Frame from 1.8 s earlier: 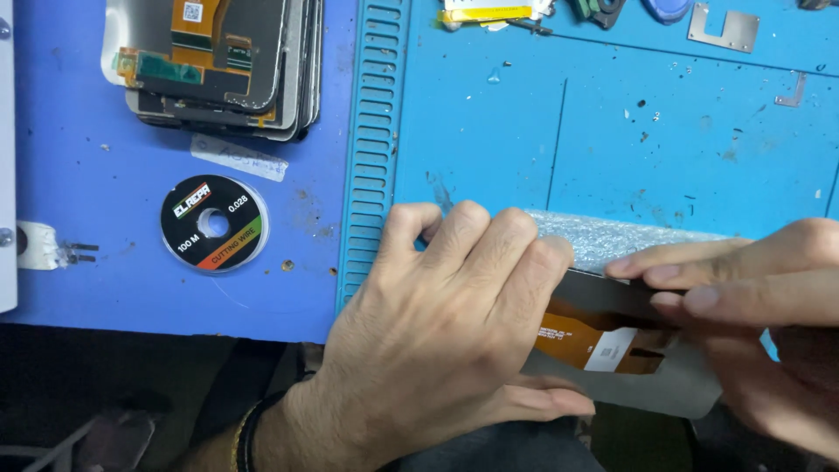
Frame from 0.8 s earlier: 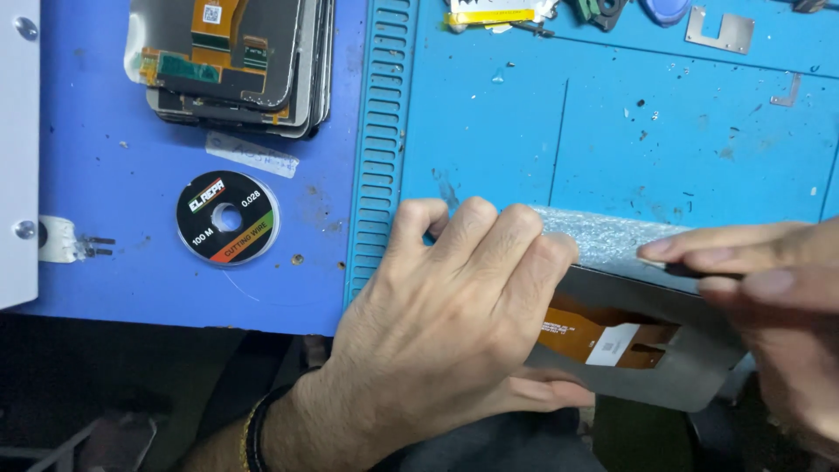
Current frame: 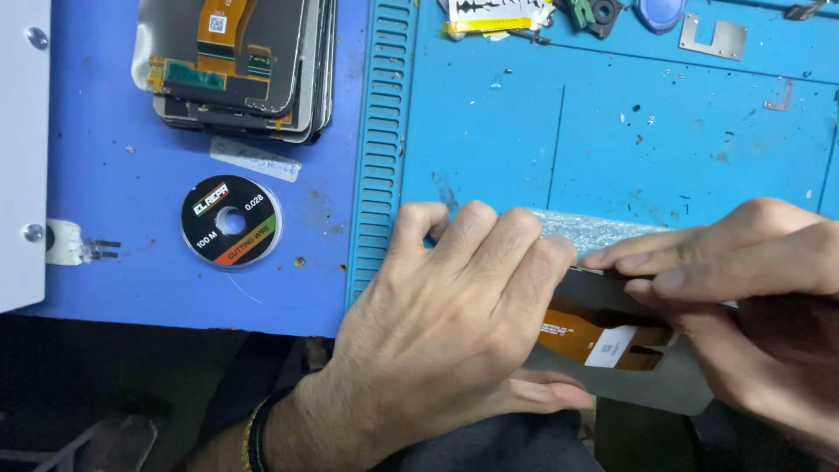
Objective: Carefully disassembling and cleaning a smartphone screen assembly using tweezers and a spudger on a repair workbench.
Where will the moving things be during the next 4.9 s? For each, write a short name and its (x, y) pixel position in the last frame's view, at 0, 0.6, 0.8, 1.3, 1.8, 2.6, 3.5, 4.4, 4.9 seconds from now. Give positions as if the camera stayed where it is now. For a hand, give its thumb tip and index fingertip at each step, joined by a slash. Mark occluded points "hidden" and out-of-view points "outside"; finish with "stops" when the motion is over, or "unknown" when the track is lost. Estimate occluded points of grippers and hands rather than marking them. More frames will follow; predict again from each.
black curved tweezers: (655, 278) (669, 282) (659, 279) (670, 276) (651, 268) (661, 273) (688, 270) (738, 271) (732, 274)
left hand: (603, 423)/(546, 252) (612, 423)/(549, 252) (607, 422)/(551, 251) (607, 424)/(551, 246) (615, 421)/(542, 250) (611, 422)/(538, 257) (608, 429)/(578, 217) stops
right hand: (653, 282)/(658, 277) (671, 291)/(655, 288) (648, 284)/(663, 282) (663, 273)/(673, 262) (648, 266)/(660, 272) (653, 271)/(653, 282) (660, 258)/(659, 266) (660, 270)/(685, 247) (671, 265)/(688, 252)

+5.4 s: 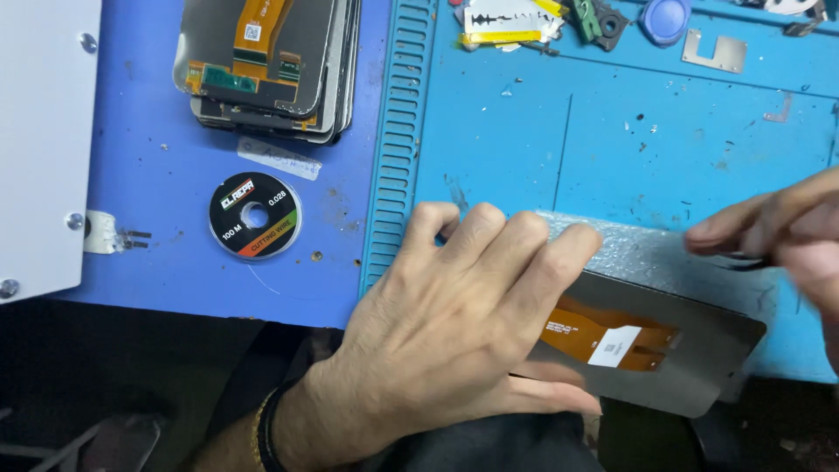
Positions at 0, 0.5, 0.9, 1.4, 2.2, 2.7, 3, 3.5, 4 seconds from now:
cracked smartphone screen assembly: (593, 332) (673, 372) outside outside (758, 175) (727, 171) (736, 169) (724, 169) (724, 168)
black curved tweezers: (767, 262) outside outside outside outside outside outside outside outside
left hand: (597, 418)/(574, 232) outside/(601, 253) (759, 336)/(761, 347) outside (804, 235)/(740, 80) (782, 237)/(719, 92) (793, 241)/(707, 79) (773, 243)/(701, 86) (770, 244)/(690, 92)
right hand: (770, 246)/(763, 228) (721, 355)/(703, 331) outside outside outside outside outside outside outside/(818, 231)

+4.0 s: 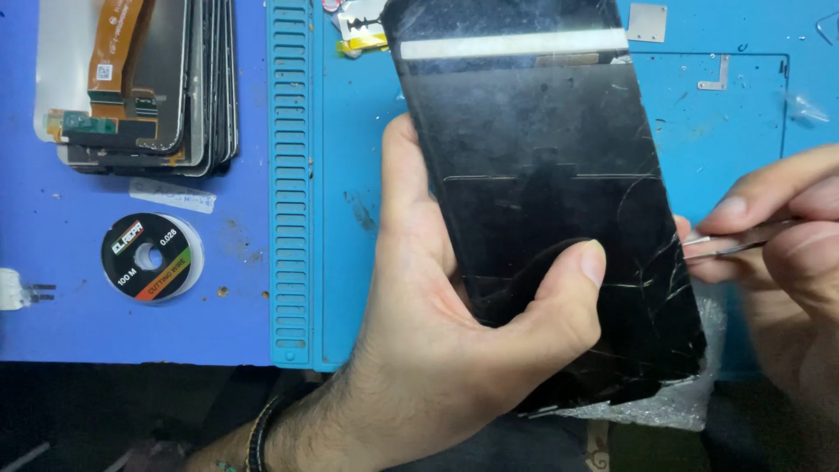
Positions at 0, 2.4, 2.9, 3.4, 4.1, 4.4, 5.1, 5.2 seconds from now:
cracked smartphone screen assembly: (544, 190) (560, 190) (574, 196) (568, 188) stops
black curved tweezers: (773, 231) hidden (833, 189) (814, 207) (807, 205) (811, 192) (808, 198) (806, 197)
left hand: (589, 269)/(510, 111) (616, 265)/(519, 94) (625, 279)/(540, 104) (621, 277)/(511, 82) (616, 277)/(515, 88) (620, 283)/(518, 90) (615, 281)/(530, 91) (614, 281)/(529, 91)

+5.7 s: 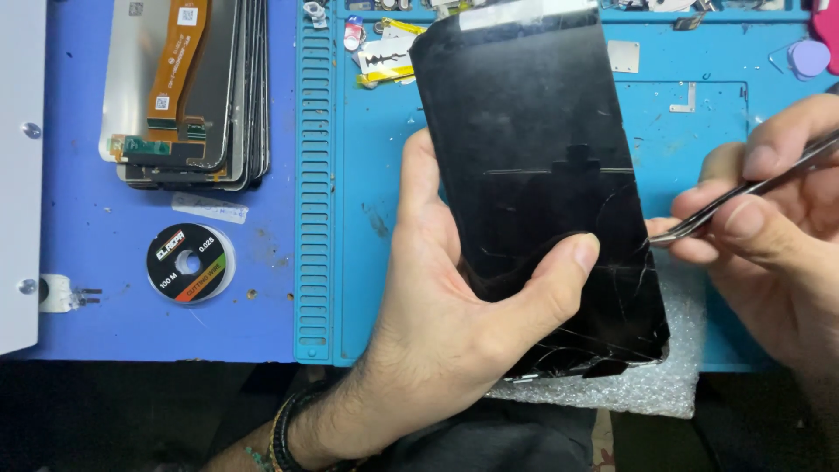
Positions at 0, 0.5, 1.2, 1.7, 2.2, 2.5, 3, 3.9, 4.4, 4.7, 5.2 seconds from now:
black curved tweezers: (754, 187) (751, 184) (766, 193) (772, 206) (759, 200) (744, 217) (747, 215) (740, 208) (746, 200) (748, 194) (747, 202)
right hand: (731, 201)/(760, 179) (738, 190)/(760, 173) (783, 184)/(785, 152) (807, 179)/(796, 159) (785, 189)/(768, 169) (760, 204)/(755, 183) (766, 205)/(757, 191) (747, 194)/(743, 184) (737, 192)/(734, 198) (722, 193)/(717, 213) (738, 192)/(734, 204)

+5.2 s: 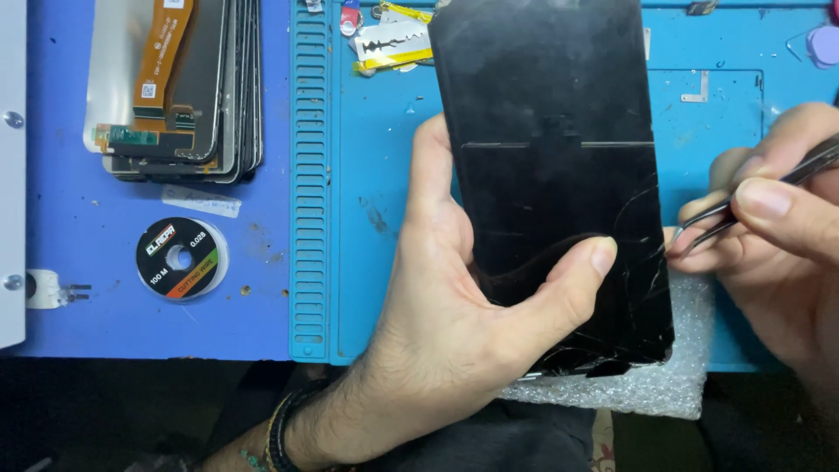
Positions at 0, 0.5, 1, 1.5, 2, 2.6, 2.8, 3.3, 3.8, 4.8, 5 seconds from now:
cracked smartphone screen assembly: (553, 181) (555, 173) (548, 176) (554, 174) (556, 173) (547, 183) (534, 191) (549, 181) stops
black curved tweezers: (767, 193) (766, 200) (765, 201) (770, 194) (762, 186) (781, 177) (780, 172) (771, 202) (763, 195) (760, 197) (761, 204)
left hand: (607, 256)/(524, 101) (617, 261)/(514, 108) (622, 262)/(512, 92) (624, 263)/(529, 101) (625, 268)/(534, 107) (603, 247)/(526, 115) (581, 226)/(525, 99) (602, 247)/(516, 107) (599, 245)/(514, 94) stops
right hand: (757, 183)/(753, 195) (770, 185)/(763, 182) (762, 184)/(759, 182) (751, 188)/(747, 191) (731, 191)/(711, 196) (776, 169)/(760, 184) (791, 161)/(779, 174) (776, 190)/(766, 182) (763, 184)/(758, 186) (750, 185)/(749, 200) (746, 195)/(745, 203)

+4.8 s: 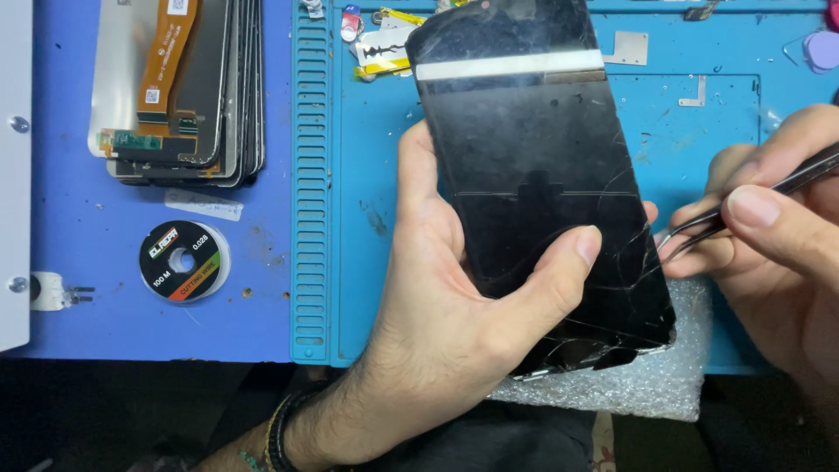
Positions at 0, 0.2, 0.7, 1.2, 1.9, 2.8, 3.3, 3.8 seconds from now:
cracked smartphone screen assembly: (540, 184) (541, 184) (540, 183) (597, 260) (637, 432) (575, 354) (640, 349) (702, 345)
black curved tweezers: (760, 199) (760, 207) (780, 216) (832, 257) (811, 384) (688, 299) (762, 291) (834, 283)
white foam padding sheet: (616, 380) (616, 380) (616, 380) (616, 380) (616, 380) (616, 380) (569, 414) (553, 325)
left hand: (594, 237)/(526, 104) (596, 240)/(529, 106) (590, 236)/(519, 103) (628, 307)/(583, 72) outside/(607, 342) outside/(467, 440) (430, 434)/(379, 391) (457, 353)/(396, 341)
right hand: (749, 188)/(749, 203) (746, 197)/(745, 205) (762, 203)/(763, 210) (716, 238)/(718, 161) (685, 396)/(679, 375) (628, 310)/(624, 307) unknown

